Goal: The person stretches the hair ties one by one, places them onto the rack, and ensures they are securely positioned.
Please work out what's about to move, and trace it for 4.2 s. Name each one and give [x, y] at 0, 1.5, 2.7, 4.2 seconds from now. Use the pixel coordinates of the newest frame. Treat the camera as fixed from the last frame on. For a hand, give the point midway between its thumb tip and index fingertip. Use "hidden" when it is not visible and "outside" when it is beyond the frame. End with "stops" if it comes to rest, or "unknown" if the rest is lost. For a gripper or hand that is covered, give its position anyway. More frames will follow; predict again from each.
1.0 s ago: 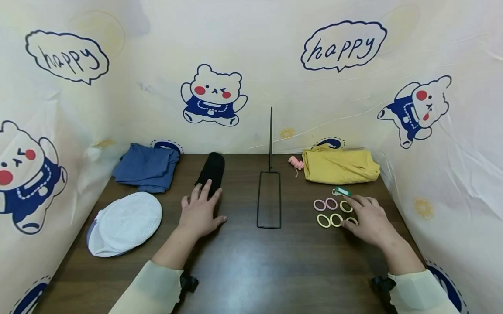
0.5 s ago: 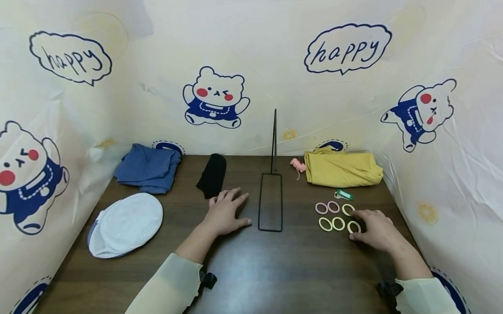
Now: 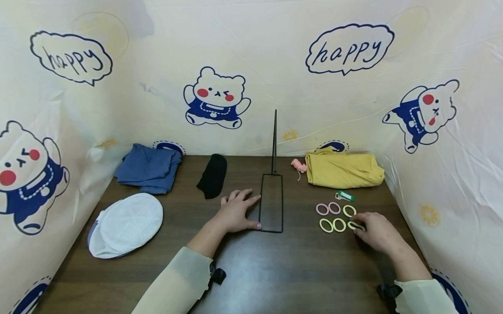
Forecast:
yellow hair tie: [355, 226] [310, 185] [283, 174] [279, 136]
right hand: [345, 226] [300, 188] [273, 177] [270, 139]

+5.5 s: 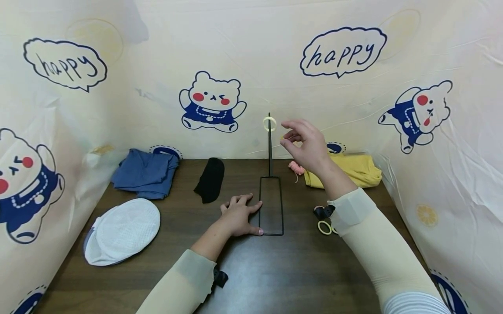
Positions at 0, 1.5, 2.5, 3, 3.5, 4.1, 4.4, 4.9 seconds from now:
yellow hair tie: hidden hidden [346, 212] [346, 212] [347, 212] [348, 207] [345, 203] [334, 197]
right hand: [273, 133] [308, 186] [333, 204] [340, 211] [339, 211] [341, 207] [339, 203] [329, 198]

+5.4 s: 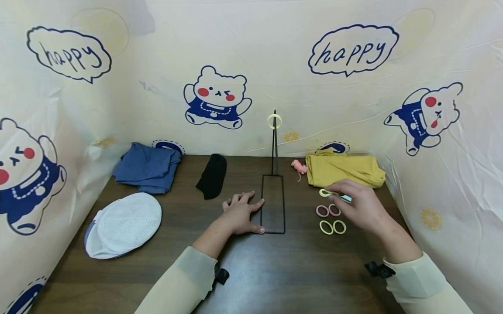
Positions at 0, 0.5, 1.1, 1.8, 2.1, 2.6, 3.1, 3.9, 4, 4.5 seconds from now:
yellow hair tie: [327, 193] [316, 189] [302, 184] [286, 177] [282, 174] [281, 165] [280, 151] [278, 132] [278, 129] [274, 125]
right hand: [320, 195] [310, 190] [297, 186] [281, 179] [276, 178] [273, 169] [273, 154] [270, 133] [270, 131] [275, 130]

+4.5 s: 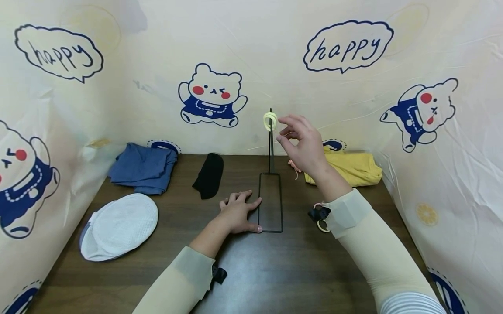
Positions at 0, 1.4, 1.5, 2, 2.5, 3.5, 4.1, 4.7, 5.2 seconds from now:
pink hair tie: [331, 208] [331, 208] [331, 208] [331, 208] [331, 208] [331, 207] [326, 200] [317, 194] [305, 185]
right hand: [270, 129] [310, 180] [312, 182] [320, 194] [323, 203] [325, 206] [321, 198] [311, 194] [301, 187]

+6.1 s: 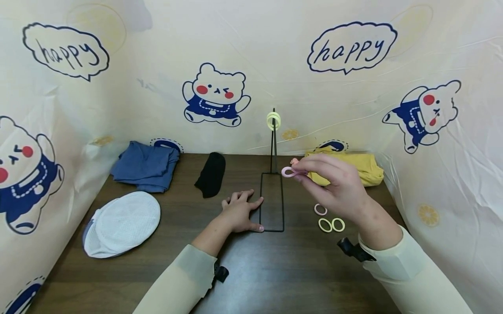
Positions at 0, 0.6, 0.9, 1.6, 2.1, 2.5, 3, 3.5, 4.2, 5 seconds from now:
pink hair tie: [291, 173] [280, 170] [277, 161] [278, 138] [275, 125] stops
right hand: [285, 175] [275, 172] [270, 164] [269, 140] [268, 128] [273, 133] [281, 148] [293, 170] [314, 195] [324, 216]

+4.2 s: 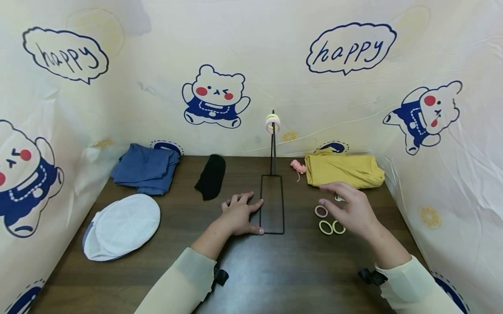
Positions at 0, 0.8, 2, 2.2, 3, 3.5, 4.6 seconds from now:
yellow hair tie: [339, 227] [339, 227] [340, 224] [339, 220] [325, 210] [312, 198] [287, 180]
right hand: [313, 196] [324, 217] [332, 225] [331, 222] [318, 209] [306, 199] [285, 181]

